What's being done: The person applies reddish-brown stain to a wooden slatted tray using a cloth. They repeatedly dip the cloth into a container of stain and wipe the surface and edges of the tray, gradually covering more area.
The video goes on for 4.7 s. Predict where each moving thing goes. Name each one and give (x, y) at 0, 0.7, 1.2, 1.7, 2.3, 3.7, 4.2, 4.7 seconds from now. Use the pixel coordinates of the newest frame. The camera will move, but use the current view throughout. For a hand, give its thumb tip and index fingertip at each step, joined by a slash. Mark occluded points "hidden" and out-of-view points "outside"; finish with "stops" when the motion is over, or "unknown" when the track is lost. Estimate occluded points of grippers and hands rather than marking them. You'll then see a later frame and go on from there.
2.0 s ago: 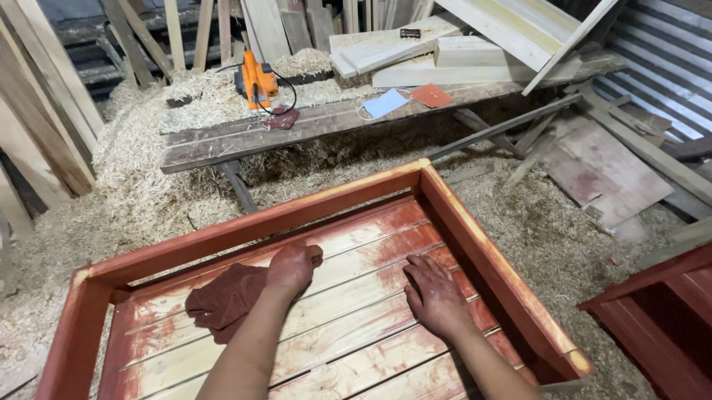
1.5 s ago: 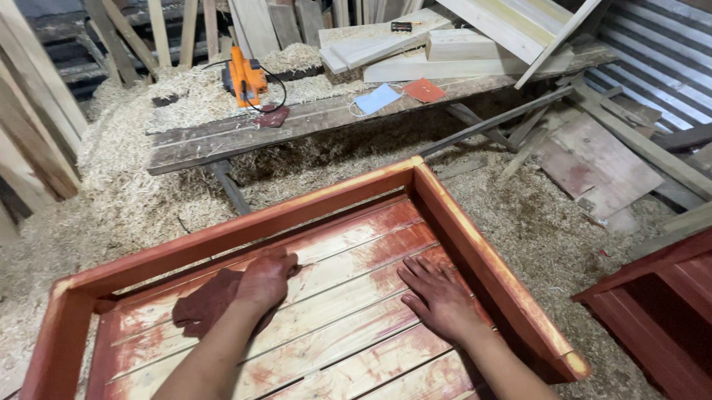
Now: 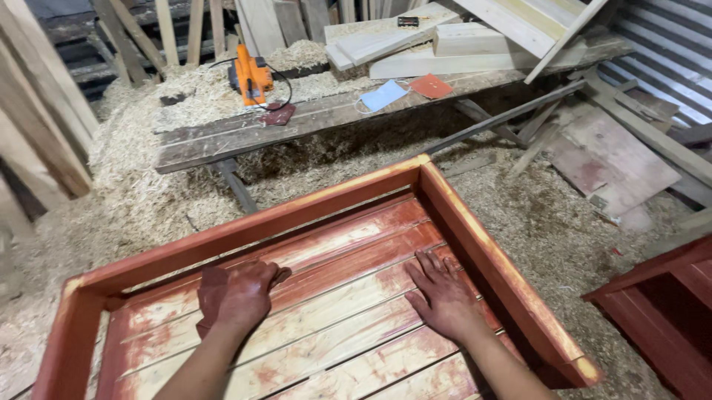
reddish-brown stained cloth: (216, 294) (347, 236) (361, 241) (353, 241) (362, 238) (251, 294) (271, 276) (152, 363)
left hand: (275, 278)/(279, 271) (413, 226)/(424, 223) (431, 219)/(441, 212) (434, 214)/(438, 213) (435, 212)/(442, 207) (324, 247)/(326, 247) (307, 242)/(312, 244) (121, 301)/(116, 303)
right hand: (408, 295)/(408, 263) (413, 294)/(421, 257) (416, 292)/(426, 255) (408, 294)/(417, 257) (414, 292)/(422, 254) (340, 292)/(345, 259) (345, 290)/(352, 257) (344, 287)/(352, 257)

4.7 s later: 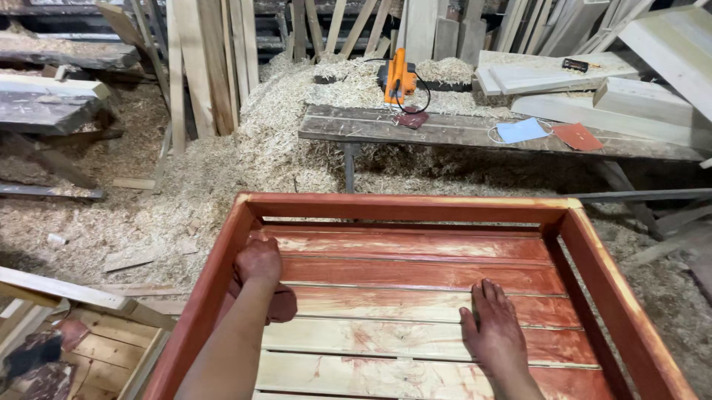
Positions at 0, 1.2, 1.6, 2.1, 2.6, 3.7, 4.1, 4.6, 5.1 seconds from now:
reddish-brown stained cloth: (276, 300) (258, 276) (294, 273) (235, 294) (273, 299) (256, 290) (400, 272) (460, 266) (239, 294)
left hand: (273, 239)/(266, 238) (283, 230)/(278, 232) (349, 236)/(343, 239) (274, 239)/(266, 234) (287, 248)/(289, 244) (314, 244)/(315, 231) (494, 264)/(495, 258) (540, 263)/(536, 263) (297, 244)/(293, 246)
right hand: (463, 311)/(479, 285) (406, 296)/(416, 264) (401, 299)/(411, 267) (400, 300)/(409, 268) (404, 300)/(413, 270) (406, 302)/(415, 273) (504, 318)/(499, 310) (553, 331)/(557, 310) (543, 339)/(552, 312)

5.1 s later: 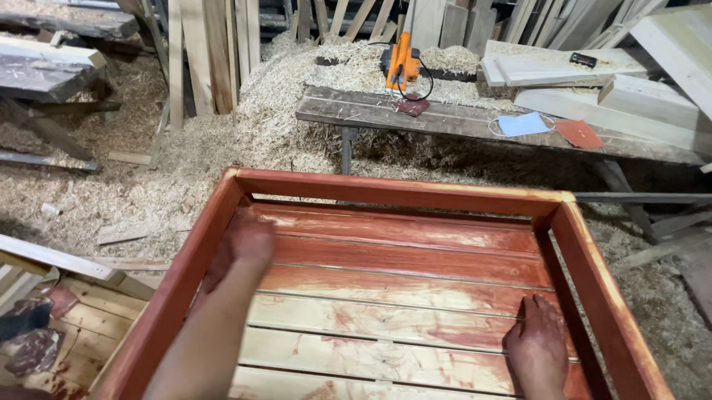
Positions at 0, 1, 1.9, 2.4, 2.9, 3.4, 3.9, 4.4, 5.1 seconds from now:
reddish-brown stained cloth: (218, 264) (209, 274) (250, 273) (203, 295) (271, 279) (342, 275) (249, 278) (422, 289) (459, 288)
left hand: (280, 218)/(276, 221) (258, 253)/(253, 255) (312, 275)/(318, 261) (244, 247)/(235, 244) (351, 272)/(347, 276) (397, 282)/(399, 282) (312, 276)/(320, 274) (502, 312)/(518, 301) (531, 314)/(527, 313)
right hand: (520, 323)/(530, 298) (392, 311)/(419, 284) (389, 310)/(415, 282) (394, 311)/(419, 283) (399, 312)/(423, 285) (454, 323)/(475, 302) (519, 343)/(561, 332) (526, 353)/(573, 342) (529, 357)/(574, 346)

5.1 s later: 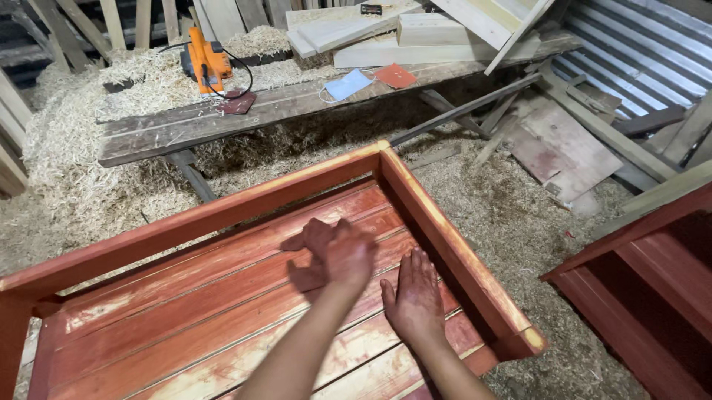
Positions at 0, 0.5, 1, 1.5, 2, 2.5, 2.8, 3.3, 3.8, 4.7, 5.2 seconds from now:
reddish-brown stained cloth: (313, 256) (327, 246) (346, 248) (218, 298) (51, 390) (308, 264) (338, 249) (189, 312) (68, 392) (250, 320) (284, 302)
left hand: (375, 246)/(373, 247) (397, 238)/(394, 232) (412, 228)/(411, 223) (256, 292)/(258, 269) (158, 340)/(156, 331) (386, 234)/(382, 230) (409, 227)/(409, 223) (243, 303)/(244, 293) (159, 376)/(160, 364) (335, 294)/(340, 288) (350, 291)/(353, 279)
right hand: (384, 281)/(411, 253) (387, 280)/(415, 251) (392, 288)/(417, 255) (385, 281)/(409, 254) (389, 304)/(408, 272) (395, 304)/(414, 274) (393, 301)/(413, 268) (391, 302)/(408, 272) (389, 304)/(406, 277) (399, 302)/(415, 272) (398, 305)/(409, 278)

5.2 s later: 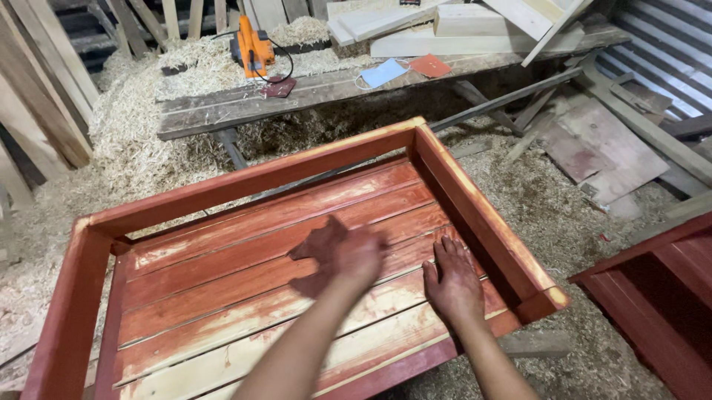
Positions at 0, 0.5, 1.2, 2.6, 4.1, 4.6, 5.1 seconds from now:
reddish-brown stained cloth: (320, 256) (263, 273) (364, 239) (260, 270) (154, 314) (308, 180) (318, 261)
left hand: (382, 251)/(385, 241) (339, 269)/(337, 264) (445, 230)/(444, 227) (308, 271)/(311, 269) (228, 254)/(228, 242) (318, 185)/(297, 184) (192, 344)/(184, 330)
right hand: (426, 264)/(439, 241) (435, 268)/(447, 241) (432, 270)/(456, 241) (418, 269)/(435, 250) (331, 269)/(343, 245) (305, 237)/(314, 194) (291, 286)/(281, 257)

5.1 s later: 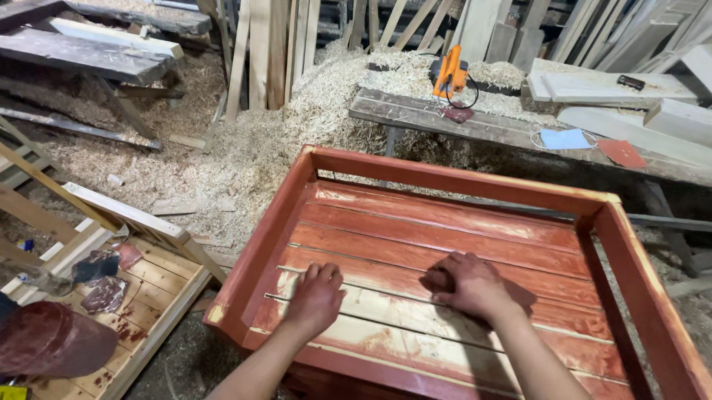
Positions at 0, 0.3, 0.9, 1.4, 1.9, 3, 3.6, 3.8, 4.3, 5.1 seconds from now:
reddish-brown stained cloth: (473, 289) (479, 299) (404, 251) (340, 232) (396, 245) (458, 274) (512, 311) (435, 292) (374, 282) (406, 290)
left hand: (344, 293)/(342, 279) (337, 296)/(337, 280) (326, 290)/(316, 276) (321, 279)/(314, 270) (320, 282)/(314, 273) (315, 291)/(314, 280) (311, 303)/(305, 294) (311, 304)/(303, 296) (306, 306)/(300, 300) (306, 303)/(297, 300)
right hand: (439, 296)/(439, 267) (460, 283)/(454, 270) (352, 249)/(348, 249) (290, 230)/(296, 225) (351, 246)/(348, 243) (436, 271)/(423, 268) (442, 306)/(438, 305) (375, 291)/(374, 298) (319, 281)/(318, 275) (339, 297)/(355, 279)

